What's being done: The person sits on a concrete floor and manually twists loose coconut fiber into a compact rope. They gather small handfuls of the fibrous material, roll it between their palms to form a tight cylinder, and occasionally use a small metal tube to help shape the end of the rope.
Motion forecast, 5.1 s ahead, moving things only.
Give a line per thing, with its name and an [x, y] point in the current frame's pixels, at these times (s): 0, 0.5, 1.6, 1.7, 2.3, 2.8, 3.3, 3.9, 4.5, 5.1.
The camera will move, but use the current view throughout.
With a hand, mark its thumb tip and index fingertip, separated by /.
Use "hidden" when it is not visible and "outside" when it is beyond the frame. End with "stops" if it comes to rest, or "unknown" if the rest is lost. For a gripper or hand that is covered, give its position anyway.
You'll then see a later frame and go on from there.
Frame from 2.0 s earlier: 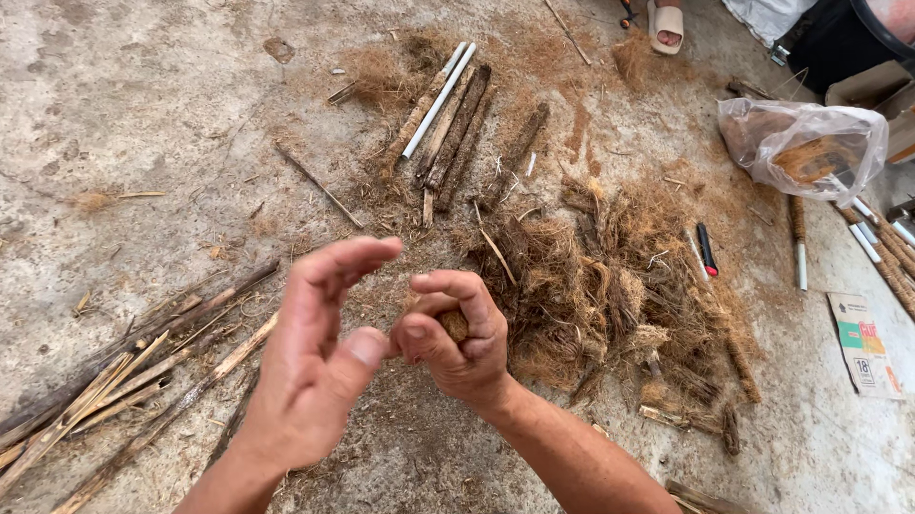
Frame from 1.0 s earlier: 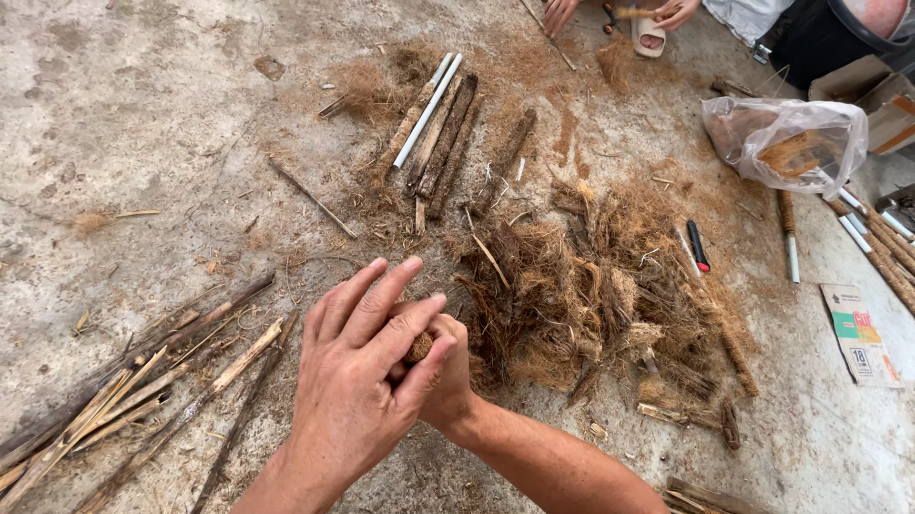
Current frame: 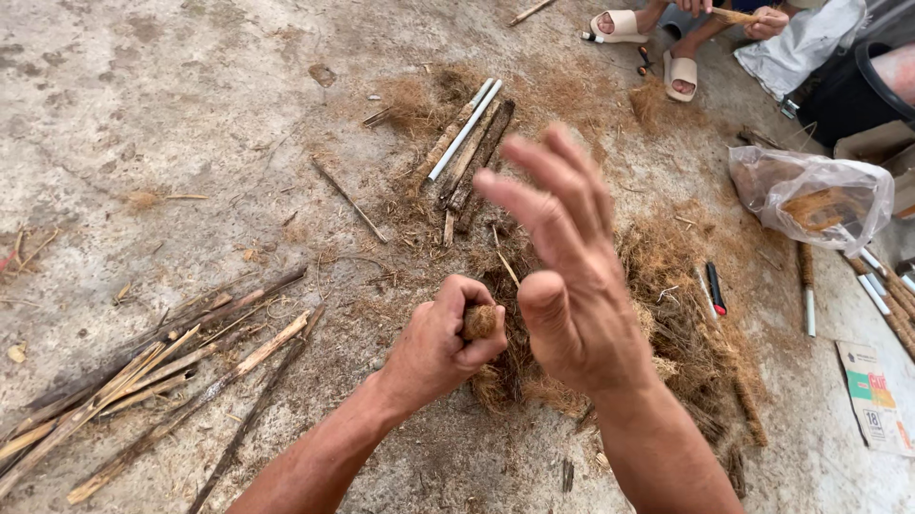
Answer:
coconut fiber wrapped pole: [480, 323] hidden [468, 281] [467, 283] [461, 288] [445, 324] [443, 319] [428, 309] [422, 305] [412, 309]
left hand: [502, 320]/[485, 303] [508, 311]/[499, 257] [475, 288]/[464, 275] [473, 296]/[460, 272] [471, 293]/[474, 241] [441, 313]/[465, 279] [456, 345]/[462, 295] [446, 304]/[456, 271] [472, 300]/[477, 300] [450, 258]/[458, 260]
right hand: [546, 291]/[491, 192] [406, 288]/[379, 172] [437, 286]/[421, 263] [435, 291]/[420, 265] [443, 289]/[434, 248] [414, 313]/[421, 266] [396, 318]/[432, 233] [422, 316]/[416, 287] [422, 328]/[414, 310] [457, 326]/[466, 269]

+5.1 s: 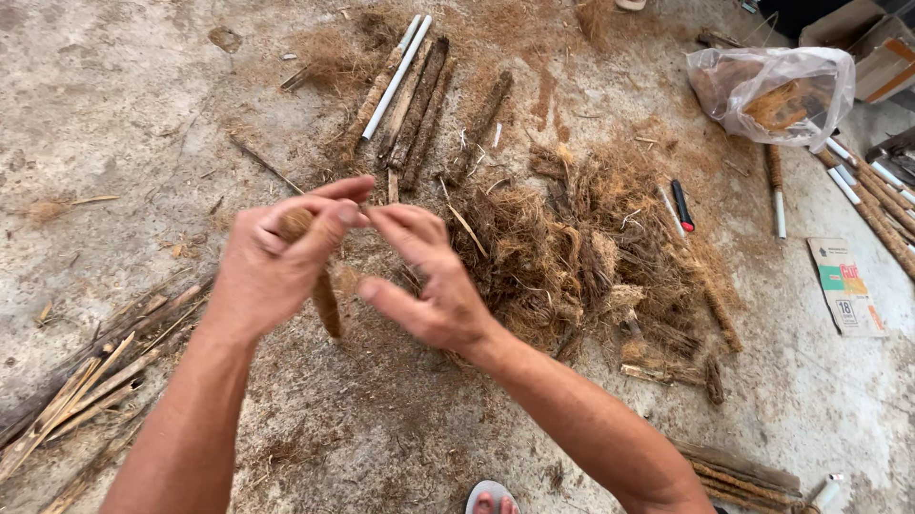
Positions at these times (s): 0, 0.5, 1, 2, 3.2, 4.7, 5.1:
coconut fiber wrapped pole: [316, 274] [316, 259] [360, 268] [340, 256] [387, 268] [439, 267] [452, 266]
small tube wound with black thread: hidden outside outside hidden hidden [516, 257] [520, 251]
left hand: [347, 212]/[364, 213] [330, 181]/[345, 180] [391, 226]/[418, 212] [354, 192]/[369, 169] [419, 195]/[448, 177] [463, 268]/[488, 210] [477, 268]/[499, 229]
right hand: [372, 285]/[374, 221] [522, 412]/[521, 412] [380, 323]/[390, 253] [506, 330]/[507, 297] [624, 513]/outside [531, 252]/[498, 218] [538, 248]/[500, 217]

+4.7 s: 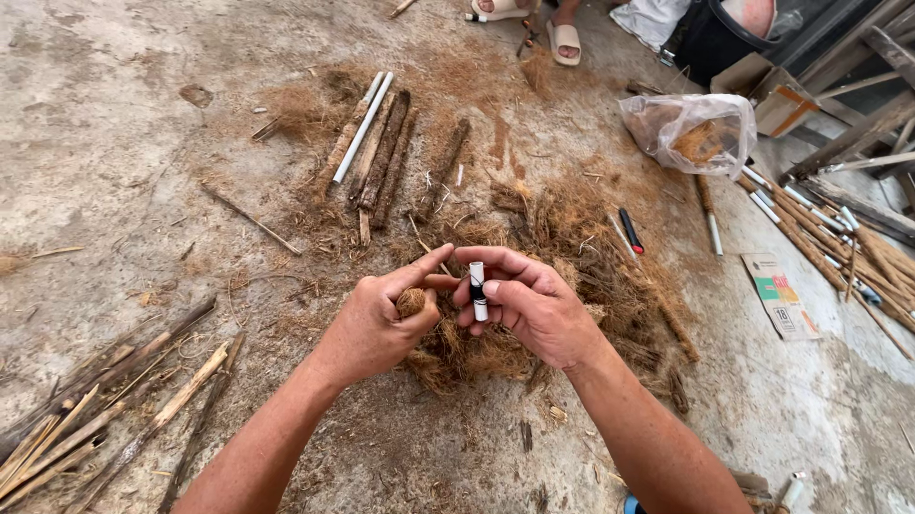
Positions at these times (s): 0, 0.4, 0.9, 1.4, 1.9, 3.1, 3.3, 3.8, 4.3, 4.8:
coconut fiber wrapped pole: [410, 304] [422, 304] [416, 294] [425, 292] [444, 302] [400, 375] [401, 366] [398, 335] [422, 295] [410, 324]
small tube wound with black thread: [478, 291] [486, 282] [556, 263] [590, 248] [604, 266] [540, 268] [540, 267] [529, 305] [536, 315] [543, 266]
left hand: [432, 304]/[451, 251] [445, 304]/[462, 268] [444, 292]/[458, 275] [463, 298]/[463, 296] [483, 321]/[455, 323] [498, 374]/[497, 374] [492, 353]/[478, 367] [470, 303]/[448, 322] [445, 287]/[433, 309] [446, 314]/[428, 340]
right hand: [490, 286]/[460, 258] [496, 282]/[461, 257] [515, 282]/[534, 269] [546, 257]/[568, 249] [552, 280]/[578, 273] [498, 295]/[510, 275] [497, 287]/[513, 272] [496, 304]/[510, 322] [495, 304]/[516, 333] [525, 253]/[501, 251]

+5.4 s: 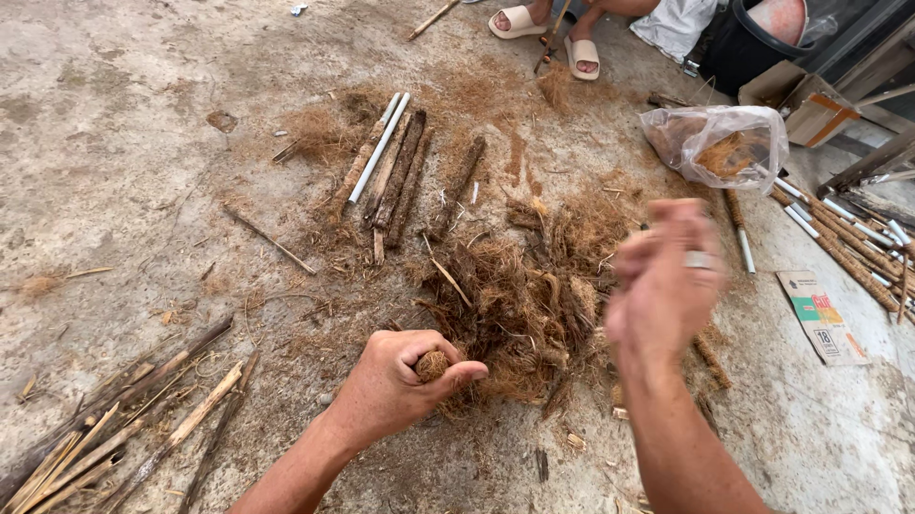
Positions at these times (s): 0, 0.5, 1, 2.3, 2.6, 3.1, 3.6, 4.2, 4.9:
coconut fiber wrapped pole: [430, 366] [427, 360] hidden [371, 343] [369, 344] [368, 348] [361, 352] [365, 356] [380, 344]
small tube wound with black thread: [695, 260] [477, 313] [334, 322] [449, 322] [439, 339] [424, 358] [416, 364] [417, 376] [421, 371]
left hand: [477, 373]/[459, 377] [452, 349]/[437, 374] [436, 340]/[430, 318] [415, 337]/[421, 334] [419, 331]/[414, 349] [402, 356]/[394, 354] [403, 369]/[391, 364] [391, 362]/[377, 358] [366, 371]/[355, 296]
right hand: [686, 208]/[658, 218] [428, 280]/[466, 321] [272, 296]/[328, 324] [390, 337]/[379, 320] [378, 354]/[368, 329] [362, 371]/[354, 336] [359, 376]/[347, 336] [346, 390]/[352, 341] [365, 365]/[368, 322]

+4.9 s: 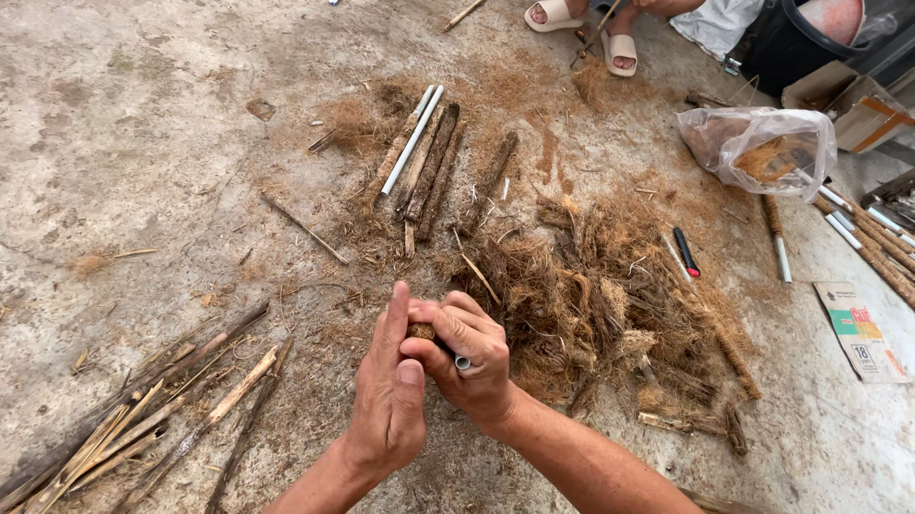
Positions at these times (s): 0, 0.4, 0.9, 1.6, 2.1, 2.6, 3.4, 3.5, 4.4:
coconut fiber wrapped pole: [420, 333] [426, 319] [427, 309] [416, 315] [419, 328] [427, 325] [392, 356] [391, 354] [422, 329]
small tube wound with black thread: [459, 361] [472, 345] [485, 331] [474, 335] [481, 341] [489, 335] [473, 336] stops
left hand: [408, 359]/[397, 285] [415, 345]/[413, 282] [429, 327]/[412, 266] [382, 309]/[397, 240] [428, 360]/[450, 315] [436, 344]/[436, 321] [386, 366]/[380, 383] [388, 367]/[381, 383] [436, 338]/[433, 315]
right hand: [405, 353]/[407, 311] [422, 339]/[417, 298] [443, 318]/[426, 296] [424, 324]/[407, 302] [434, 339]/[413, 312] [442, 334]/[423, 311] [427, 341]/[409, 315] [425, 338]/[407, 312] [438, 326]/[424, 301]

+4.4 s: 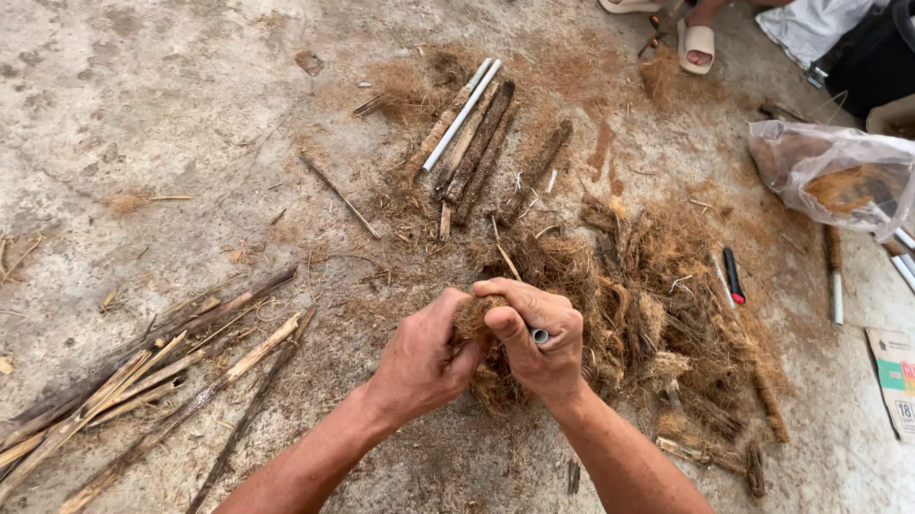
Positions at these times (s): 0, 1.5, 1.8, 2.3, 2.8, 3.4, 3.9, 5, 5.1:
coconut fiber wrapped pole: [473, 318] [458, 325] [453, 324] [481, 320] [428, 281] [419, 310] [445, 302] [472, 295] [448, 301]
small tube wound with black thread: [539, 336] [545, 342] [537, 330] [558, 327] [574, 379] [584, 460] outside stops
left hand: [484, 329]/[483, 304] [473, 332]/[456, 345] [470, 317]/[445, 336] [446, 323]/[479, 275] [435, 281]/[448, 273] [423, 280]/[430, 258] [454, 315]/[462, 277] [451, 309]/[469, 264] [459, 308]/[476, 276]
right hand: [497, 321]/[480, 290] [506, 320]/[489, 290] [506, 304]/[484, 279] [535, 313]/[502, 292] [525, 365]/[510, 355] [554, 493]/[559, 472] [549, 423]/[544, 405] [479, 308]/[459, 268] [465, 307]/[446, 266]

